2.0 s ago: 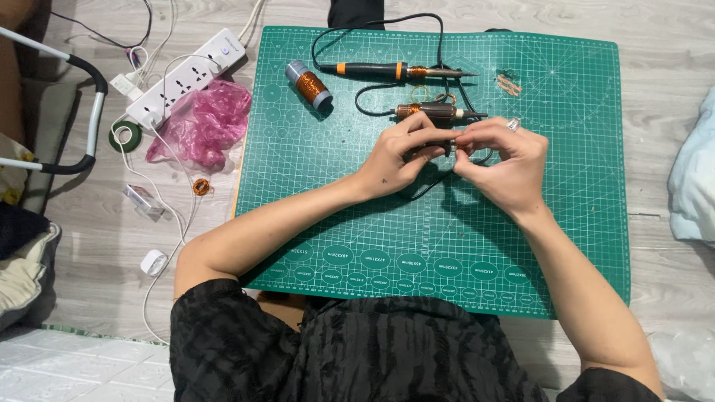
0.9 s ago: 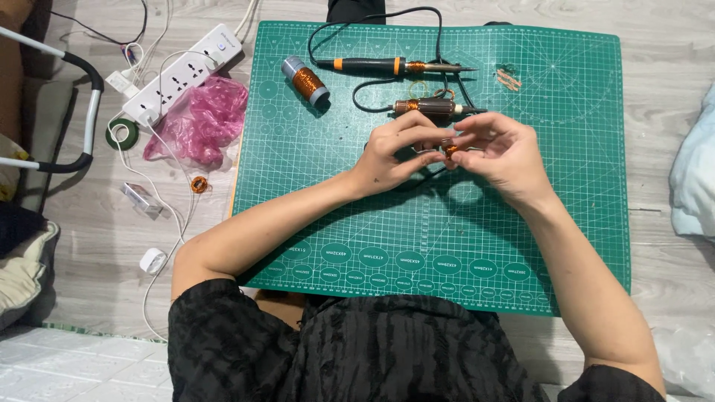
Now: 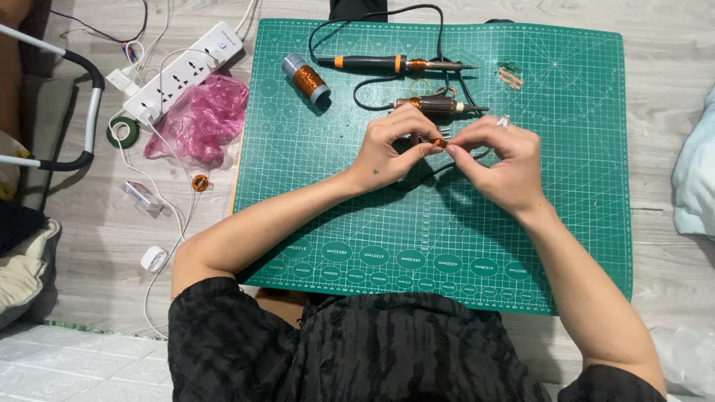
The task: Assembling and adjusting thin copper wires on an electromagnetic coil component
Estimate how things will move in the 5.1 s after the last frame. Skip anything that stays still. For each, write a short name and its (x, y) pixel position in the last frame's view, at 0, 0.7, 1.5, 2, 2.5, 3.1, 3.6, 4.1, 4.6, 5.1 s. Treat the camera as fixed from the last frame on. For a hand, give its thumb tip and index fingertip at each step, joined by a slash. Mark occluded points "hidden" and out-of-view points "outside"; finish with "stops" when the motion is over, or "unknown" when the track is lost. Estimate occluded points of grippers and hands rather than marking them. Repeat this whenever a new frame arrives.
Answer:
right hand: (448, 146)/(450, 145) (448, 149)/(455, 154) (442, 154)/(444, 168) (456, 142)/(458, 157) (450, 146)/(452, 162) (461, 132)/(462, 129) (467, 134)/(461, 148) (462, 128)/(459, 135) (453, 140)/(448, 136) (450, 141)/(446, 145)

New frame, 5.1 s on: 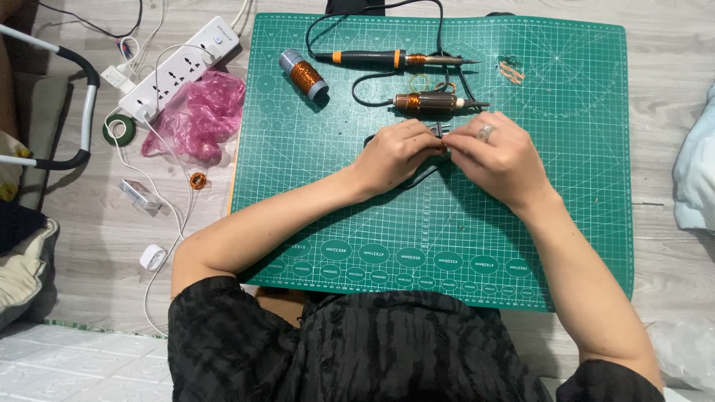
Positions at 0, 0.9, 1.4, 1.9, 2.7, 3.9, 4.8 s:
small copper wire coil: (442, 148) (443, 138) (443, 145) (436, 139) (434, 136) (442, 136) (441, 139)
left hand: (438, 148)/(440, 147) (441, 140)/(446, 133) (441, 150)/(445, 142) (438, 142)/(437, 138) (438, 141)/(431, 139) (439, 137)/(446, 132) (436, 138)/(446, 134)
right hand: (451, 137)/(446, 142) (452, 129)/(451, 119) (451, 129)/(447, 130) (460, 130)/(451, 139) (472, 125)/(460, 132) (452, 127)/(455, 116) (448, 134)/(449, 126)

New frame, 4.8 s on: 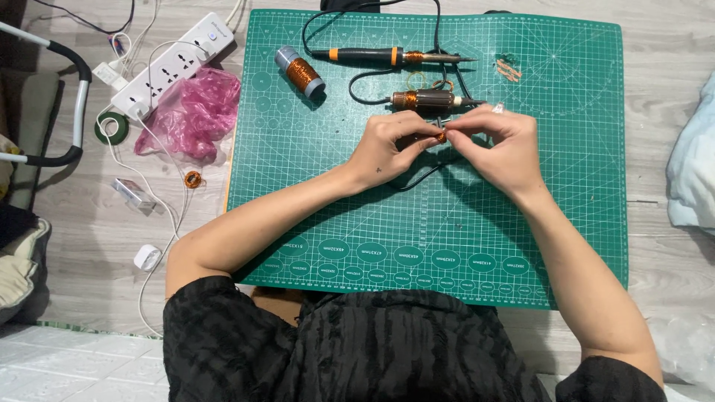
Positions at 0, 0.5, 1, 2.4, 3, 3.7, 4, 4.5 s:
small copper wire coil: (440, 137) (441, 142) (442, 139) (439, 138) (436, 130) (432, 120) stops
left hand: (435, 137)/(445, 133) (436, 142)/(444, 138) (437, 140)/(445, 135) (436, 139)/(444, 132) (434, 143)/(442, 138) (428, 124)/(434, 114) (428, 122)/(432, 114) (430, 125)/(434, 121)
right hand: (447, 133)/(448, 125) (457, 133)/(453, 134) (454, 131)/(452, 125) (445, 139)/(445, 126) (442, 143)/(436, 145) (446, 131)/(444, 136) (459, 125)/(456, 127) (473, 122)/(472, 122)

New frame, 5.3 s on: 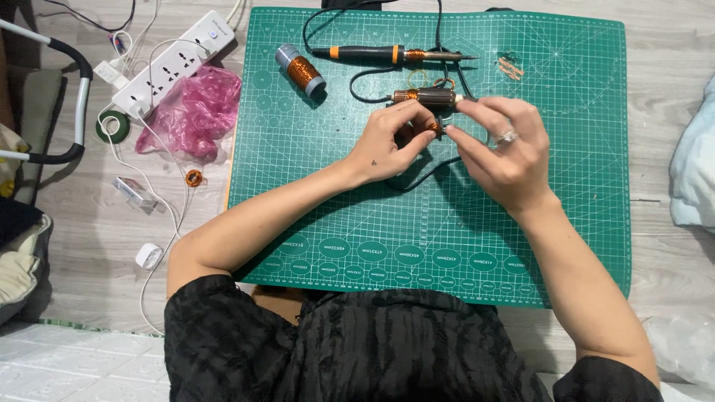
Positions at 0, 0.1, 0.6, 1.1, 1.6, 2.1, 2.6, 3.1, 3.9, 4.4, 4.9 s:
small copper wire coil: (433, 128) (437, 131) (438, 130) (439, 127) (440, 125) (441, 127) (441, 132) (441, 128) (439, 128) (434, 111) (438, 129)
left hand: (434, 132)/(436, 130) (434, 132)/(436, 132) (436, 133)/(438, 132) (436, 129)/(440, 123) (438, 130)/(441, 123) (439, 130)/(441, 122) (441, 135)/(441, 128) (440, 135)/(439, 125) (440, 136)/(438, 128) (433, 120)/(432, 114) (439, 134)/(435, 134)
right hand: (459, 122)/(452, 130) (457, 117)/(455, 125) (472, 114)/(456, 117) (462, 116)/(455, 113) (467, 111)/(460, 106) (457, 115)/(457, 107) (451, 125)/(455, 115) (448, 131)/(444, 121) (449, 123)/(449, 124) (459, 119)/(460, 124) (465, 113)/(467, 120)

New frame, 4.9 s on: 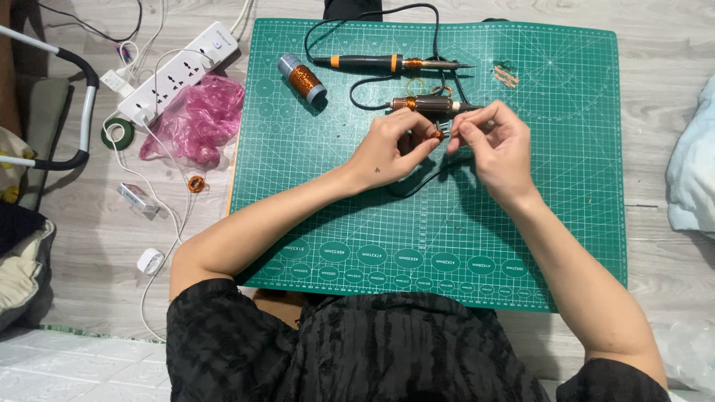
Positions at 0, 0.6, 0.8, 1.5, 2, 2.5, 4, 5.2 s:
left hand: (437, 140)/(433, 139) (439, 154)/(433, 153) (438, 155)/(433, 154) (431, 149)/(438, 141) (432, 140)/(435, 138) (436, 141)/(439, 135) (433, 130)/(436, 126) (434, 133)/(441, 120)
right hand: (462, 120)/(464, 126) (461, 125)/(462, 134) (463, 122)/(462, 131) (451, 125)/(450, 119) (441, 129)/(440, 130) (446, 132)/(441, 133) (449, 135)/(448, 129) (449, 133)/(451, 122)

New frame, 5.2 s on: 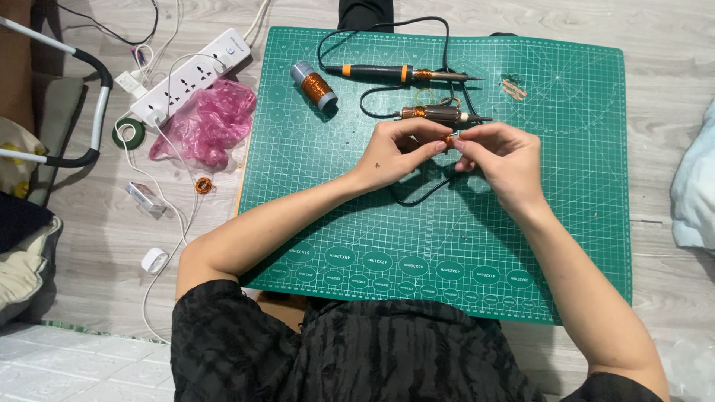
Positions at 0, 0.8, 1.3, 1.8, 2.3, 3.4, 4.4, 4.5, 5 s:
right hand: (459, 144)/(461, 133) (460, 139)/(463, 129) (459, 143)/(460, 135) (453, 149)/(455, 134) (460, 143)/(454, 139) (460, 151)/(460, 139) (454, 145)/(455, 140) (454, 146)/(455, 138) (446, 155)/(441, 148)

